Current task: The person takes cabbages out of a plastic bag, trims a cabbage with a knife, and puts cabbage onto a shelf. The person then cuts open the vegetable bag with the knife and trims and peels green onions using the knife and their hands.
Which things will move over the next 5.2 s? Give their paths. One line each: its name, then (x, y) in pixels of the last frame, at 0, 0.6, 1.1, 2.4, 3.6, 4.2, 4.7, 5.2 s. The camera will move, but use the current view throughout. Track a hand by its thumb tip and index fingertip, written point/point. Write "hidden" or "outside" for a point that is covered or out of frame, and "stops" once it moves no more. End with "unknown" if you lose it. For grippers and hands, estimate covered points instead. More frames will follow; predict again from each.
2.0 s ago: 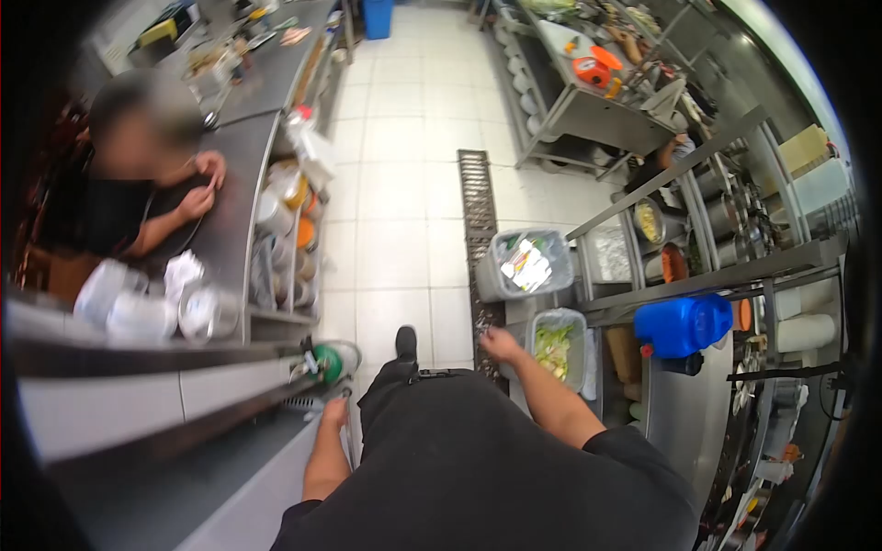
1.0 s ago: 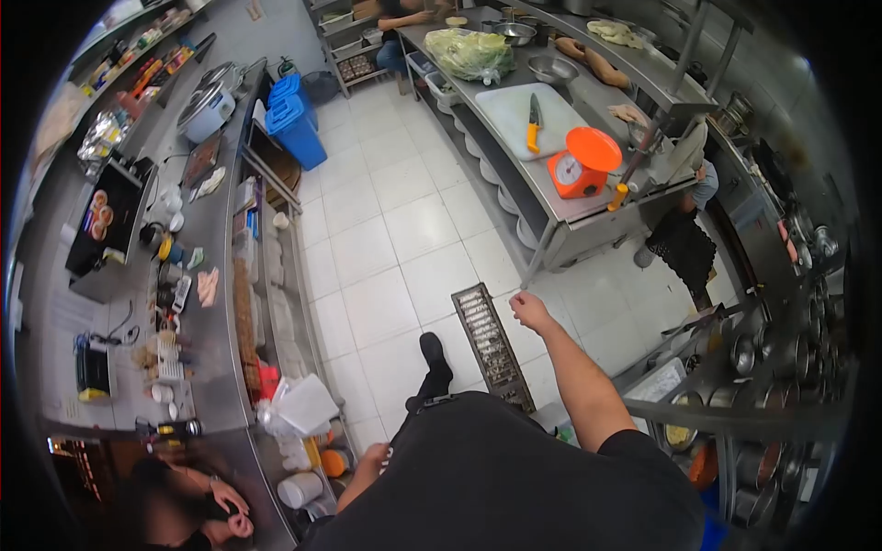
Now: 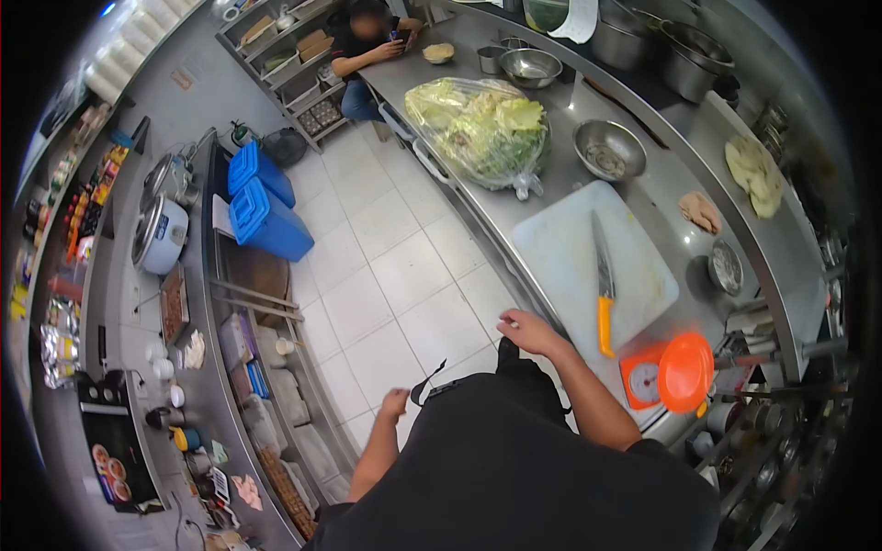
clear plastic bag of vegetables: (480, 131) (480, 131) (474, 122) (475, 129) (474, 128) (466, 118) (480, 119) (473, 117)
left hand: (408, 388)/(405, 390) (383, 356)/(385, 358) (338, 221)/(340, 226) (374, 255)/(373, 262) (431, 123)/(438, 121) (415, 109)/(416, 98) (433, 103)/(430, 81) (442, 107)/(436, 83)
right hand: (500, 327)/(503, 320) (498, 120)/(511, 107) (501, 114)/(524, 104) (473, 98)/(485, 98) (457, 106)/(459, 109) (464, 106)/(467, 108) (451, 116)/(448, 82) (446, 113)/(436, 81)

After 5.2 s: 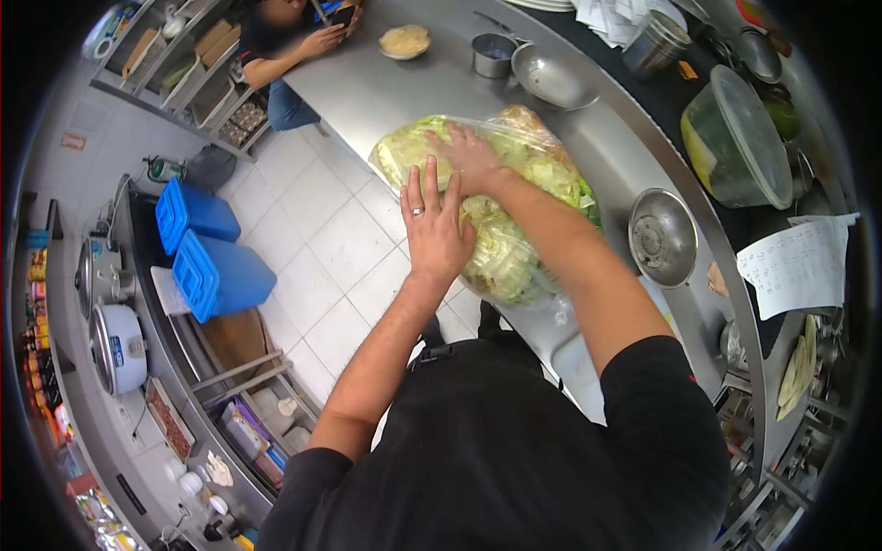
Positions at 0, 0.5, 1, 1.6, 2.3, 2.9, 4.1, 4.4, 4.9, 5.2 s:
clear plastic bag of vegetables: (499, 204) (474, 217) (499, 207) (521, 213) (583, 335) stops
long napa cabbage: (420, 154) (421, 159) (418, 165) (432, 155) (528, 193) (570, 243) (507, 169) (498, 164) (410, 158) (361, 177)
napa cabbage leaf: hidden hidden hidden hidden hidden hidden (576, 189) (594, 183) (560, 184) (541, 187)
left hand: (466, 221)/(453, 177) (483, 212)/(483, 200) (469, 161)/(472, 167) (439, 143)/(431, 167) (518, 190)/(516, 197) (524, 224)/(514, 217) (499, 223)/(499, 175) (499, 226)/(484, 172) (395, 205)/(416, 160) (341, 227)/(363, 180)
right hand: (452, 189)/(429, 130) (444, 161)/(456, 126) (435, 152)/(448, 144) (446, 146)/(459, 147) (544, 191)/(566, 187) (600, 282)/(602, 269) (556, 219)/(578, 195) (599, 195)/(595, 201) (564, 189)/(556, 202) (533, 224)/(554, 210)

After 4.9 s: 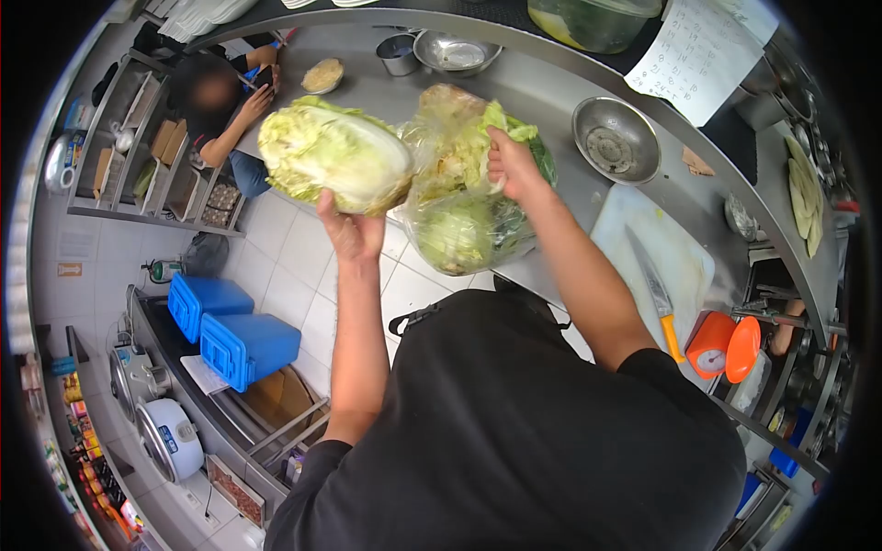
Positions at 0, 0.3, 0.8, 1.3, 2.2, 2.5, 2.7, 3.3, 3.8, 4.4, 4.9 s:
clear plastic bag of vegetables: (471, 182) (471, 182) (454, 182) (448, 186) (476, 165) stops
long napa cabbage: (335, 156) (305, 189) (361, 267) (402, 284) (410, 251) (441, 233) (446, 223) (431, 250) (441, 263) (447, 235) (447, 230)
round green cabbage: (455, 234) (455, 234) (455, 234) (455, 257) (475, 215) (519, 198) (529, 205) (502, 223) (500, 231) (550, 241) (669, 260)
napa cabbage leaf: (499, 135) (480, 143) (520, 157) stops
left hand: (326, 190)/(341, 155) (297, 227)/(309, 190) (343, 293)/(365, 265) (383, 309)/(413, 285) (392, 278)/(417, 254) (421, 249)/(444, 230) (424, 241)/(447, 225) (414, 271)/(436, 253) (421, 283)/(445, 265) (417, 267)/(450, 238) (423, 254)/(445, 233)
right hand: (486, 129)/(485, 144) (466, 166)/(482, 149) (427, 210)/(446, 197) (418, 234)/(457, 222) (475, 232)/(499, 165) (515, 245)/(534, 179) (518, 252)/(535, 208) (480, 209)/(511, 195) (488, 236)/(518, 188) (600, 241)/(573, 226) (706, 271)/(689, 252)

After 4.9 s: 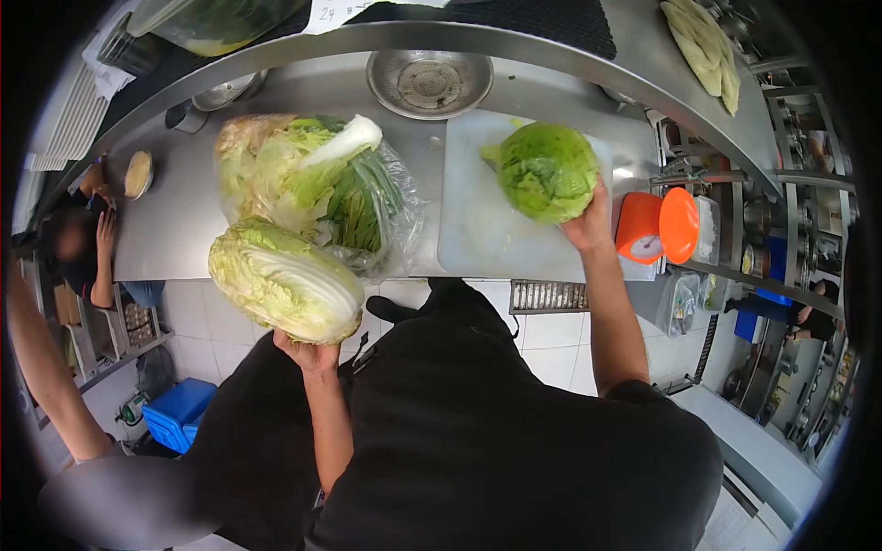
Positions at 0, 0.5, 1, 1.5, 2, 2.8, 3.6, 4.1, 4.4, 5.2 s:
long napa cabbage: (287, 281) (300, 270) (307, 242) (283, 220) (215, 241) (184, 253) (187, 258) (207, 241) (195, 263) (170, 293)
round green cabbage: (547, 172) (569, 157) (561, 158) (555, 166) stops
wilted napa cabbage leaf: hidden hidden hidden hidden hidden (216, 275) (231, 339) (252, 312) (275, 192) hidden
left hand: (275, 322)/(289, 282) (288, 312)/(301, 274) (298, 290)/(309, 250) (289, 261)/(295, 222) (236, 285)/(243, 232) (182, 316)/(208, 239) (180, 301)/(202, 235) (183, 290)/(205, 233) (173, 314)/(187, 250) (158, 339)/(170, 257)
right hand: (595, 172)/(567, 156) (610, 158)/(586, 144) (599, 152)/(594, 133) (535, 132)/(537, 108) (265, 284)/(256, 221) (230, 298)/(215, 258) (231, 319)/(220, 310) (228, 296)/(229, 274) (303, 218)/(310, 186) (201, 317)/(173, 245)

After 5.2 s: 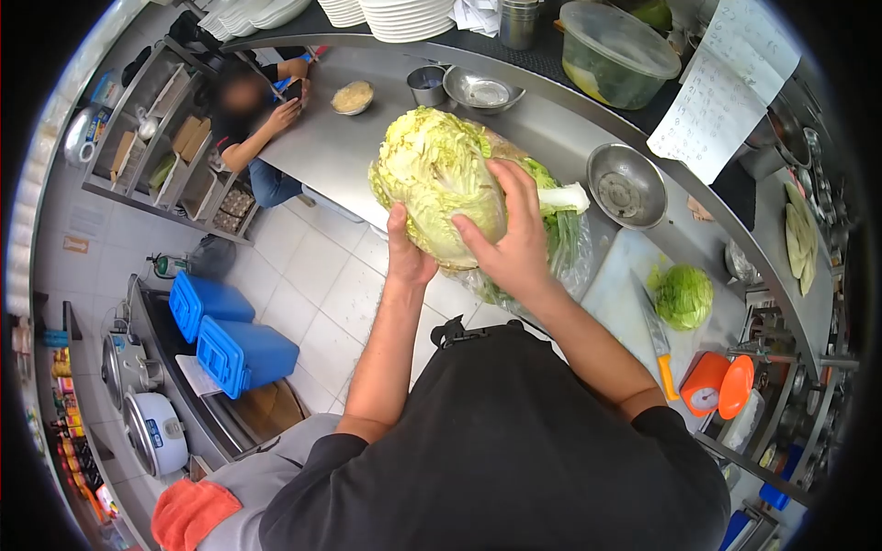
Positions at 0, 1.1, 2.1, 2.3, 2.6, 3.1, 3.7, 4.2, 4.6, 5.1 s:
long napa cabbage: (438, 186) (450, 185) (405, 196) (381, 204) (356, 199) (379, 200) (422, 169) (410, 182) (407, 193) (397, 213)
napa cabbage leaf: hidden (519, 156) (538, 176) (559, 181) (535, 191) (561, 204) stops
napa cabbage leaf: hidden hidden hidden hidden hidden hidden hidden (463, 183) (490, 163) (515, 180)
left hand: (395, 204)/(427, 167) (427, 215)/(426, 186) (397, 242)/(427, 195) (371, 246)/(399, 196) (353, 244)/(373, 194) (370, 249)/(400, 202) (426, 235)/(419, 186) (458, 228)/(423, 193) (451, 229)/(421, 197) (392, 250)/(413, 211)
right hand: (459, 220)/(498, 161) (507, 192)/(496, 185) (511, 190)/(501, 185) (533, 195)/(523, 193) (531, 229)/(564, 194) (502, 258)/(516, 233) (470, 213)/(472, 176) (468, 208)/(473, 181) (492, 194)/(485, 182) (512, 198)/(505, 200)

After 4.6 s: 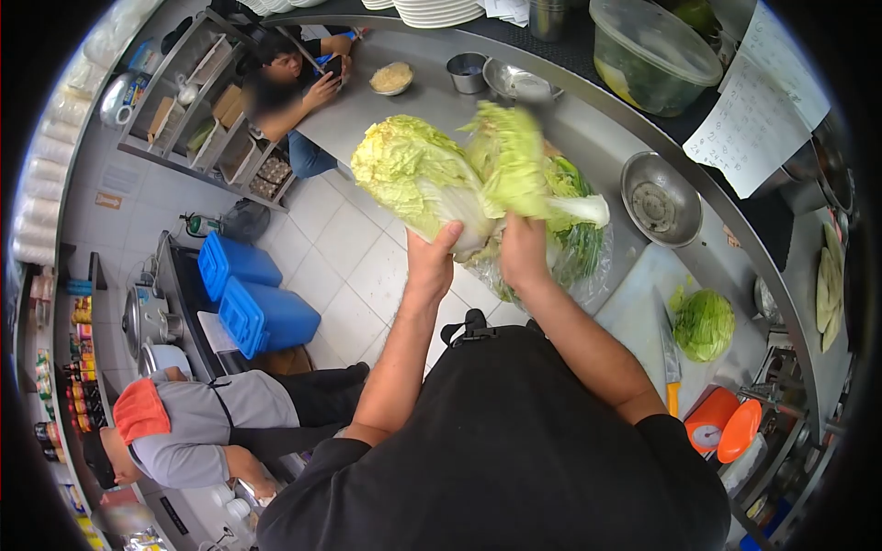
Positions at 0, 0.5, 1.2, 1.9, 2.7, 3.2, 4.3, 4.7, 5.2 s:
long napa cabbage: (420, 182) (410, 201) (421, 186) (424, 181) (431, 172) (400, 195) (395, 218) (394, 226) (415, 215)
napa cabbage leaf: (510, 158) (540, 178) (539, 189) (539, 189) hidden hidden hidden hidden hidden
napa cabbage leaf: hidden hidden hidden hidden (546, 166) (566, 177) (540, 234) stops
napa cabbage leaf: hidden hidden hidden hidden hidden hidden hidden (458, 198) (495, 180)
left hand: (459, 223)/(438, 187) (398, 238)/(429, 200) (418, 253)/(433, 192) (452, 239)/(433, 190) (461, 223)/(433, 177) (383, 231)/(408, 190) (383, 277)/(407, 181) (379, 281)/(405, 197) (389, 263)/(416, 204)
right hand: (509, 192)/(503, 178) (534, 197)/(527, 198) (458, 210)/(465, 172) (471, 216)/(495, 173) (518, 180)/(516, 171) (545, 191)/(541, 181) (408, 235)/(437, 169) (448, 208)/(447, 189) (500, 183)/(485, 178)

